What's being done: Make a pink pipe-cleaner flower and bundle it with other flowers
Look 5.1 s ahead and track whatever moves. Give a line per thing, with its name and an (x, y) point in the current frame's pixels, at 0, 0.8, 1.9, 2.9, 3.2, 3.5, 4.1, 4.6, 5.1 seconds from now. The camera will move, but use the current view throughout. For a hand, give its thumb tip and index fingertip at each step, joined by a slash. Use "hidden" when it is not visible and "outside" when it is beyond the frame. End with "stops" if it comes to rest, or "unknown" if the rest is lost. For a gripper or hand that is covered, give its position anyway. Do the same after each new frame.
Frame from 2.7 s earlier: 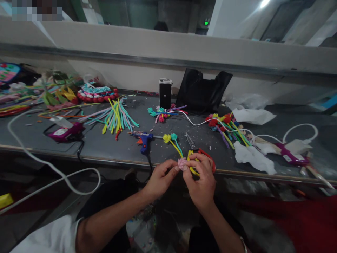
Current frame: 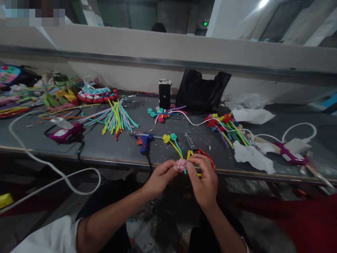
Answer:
pink pipe-cleaner flower: (181, 166) (182, 166) (176, 161) (179, 162) (177, 160) (177, 160) (177, 162) (171, 162) (165, 161)
left hand: (180, 166)/(181, 172) (180, 167)/(181, 175) (176, 163)/(176, 170) (179, 166)/(178, 171) (177, 162)/(176, 169) (176, 164)/(177, 171) (179, 165)/(178, 172) (169, 166)/(173, 166) (162, 166)/(165, 164)
right hand: (189, 164)/(188, 164) (193, 163)/(187, 165) (185, 166)/(183, 164) (186, 163)/(184, 165) (189, 163)/(188, 162) (183, 165)/(181, 163) (185, 166)/(182, 164) (189, 161)/(187, 160) (181, 162)/(177, 154)

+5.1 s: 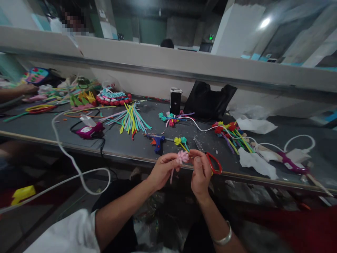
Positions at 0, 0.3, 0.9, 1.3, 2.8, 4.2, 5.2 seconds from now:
pink pipe-cleaner flower: (183, 157) (176, 157) (153, 177) (151, 209) (179, 144) (178, 146) (178, 147)
scissors with yellow and red handles: (203, 152) (203, 152) (203, 152) (203, 152) (205, 157) (195, 168) (194, 168)
left hand: (181, 161)/(183, 160) (176, 164)/(176, 161) (157, 195)/(156, 190) (152, 232)/(151, 221) (177, 146)/(177, 148) (178, 150)/(178, 150) (178, 150)/(179, 151)
right hand: (197, 159)/(192, 153) (175, 169)/(180, 157) (167, 225)/(159, 223) outside/(166, 246) (208, 163)/(212, 158) (187, 174)/(196, 162) (188, 173)/(194, 163)

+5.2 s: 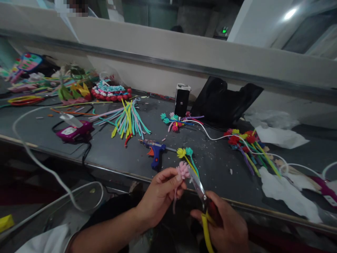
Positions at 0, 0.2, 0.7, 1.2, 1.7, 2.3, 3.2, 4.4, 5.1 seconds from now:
scissors with yellow and red handles: (205, 204) (205, 204) (205, 203) (204, 203) (205, 205) (218, 205) (223, 220) (213, 230) (213, 229)
left hand: (183, 176)/(184, 177) (183, 177)/(184, 178) (184, 177)/(184, 178) (185, 178)/(185, 180) (186, 179)/(187, 181) (186, 182)/(184, 181) (184, 182)/(180, 179) stops
right hand: (196, 215)/(206, 196) (196, 215)/(207, 196) (197, 214)/(207, 196) (196, 214)/(206, 196) (202, 206)/(203, 195) (211, 201)/(213, 192) (211, 217)/(211, 202) (206, 234)/(205, 214) (206, 235)/(206, 213)

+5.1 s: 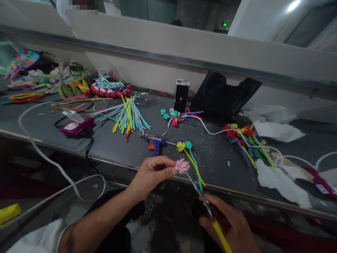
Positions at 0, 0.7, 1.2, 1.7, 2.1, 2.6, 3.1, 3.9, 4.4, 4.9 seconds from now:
left hand: (180, 171)/(180, 168) (179, 170)/(178, 168) (180, 172)/(180, 170) (181, 172)/(181, 170) (181, 172)/(180, 170) (179, 169)/(179, 168) (176, 165)/(176, 168) (178, 170)/(180, 167) stops
right hand: (203, 218)/(203, 199) (204, 215)/(205, 198) (203, 218)/(204, 201) (203, 226)/(199, 212) (210, 228)/(200, 225) (213, 229)/(199, 223) unknown

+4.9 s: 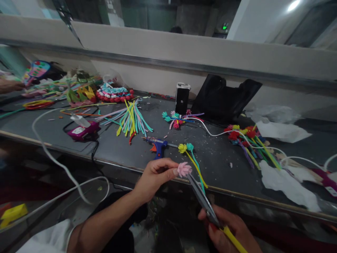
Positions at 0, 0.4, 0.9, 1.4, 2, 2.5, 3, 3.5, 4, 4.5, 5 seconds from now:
pink pipe-cleaner flower: (184, 170) (181, 162) (180, 162) (184, 167) (185, 168) (185, 170) (186, 171) (186, 171) (186, 172) (182, 168) (183, 170)
scissors with yellow and red handles: (215, 209) (217, 204) (214, 207) (207, 215) (208, 215) (209, 220) (210, 222) (210, 218) (212, 220) (214, 217) (211, 218)
left hand: (180, 170)/(180, 171) (176, 164)/(179, 172) (176, 167)/(179, 175) (178, 170)/(179, 180) (183, 171)/(182, 181) (185, 174)/(184, 181) (185, 175)/(184, 183) (185, 176)/(185, 183) (185, 177)/(185, 183) (179, 170)/(182, 181) (180, 172)/(183, 182)

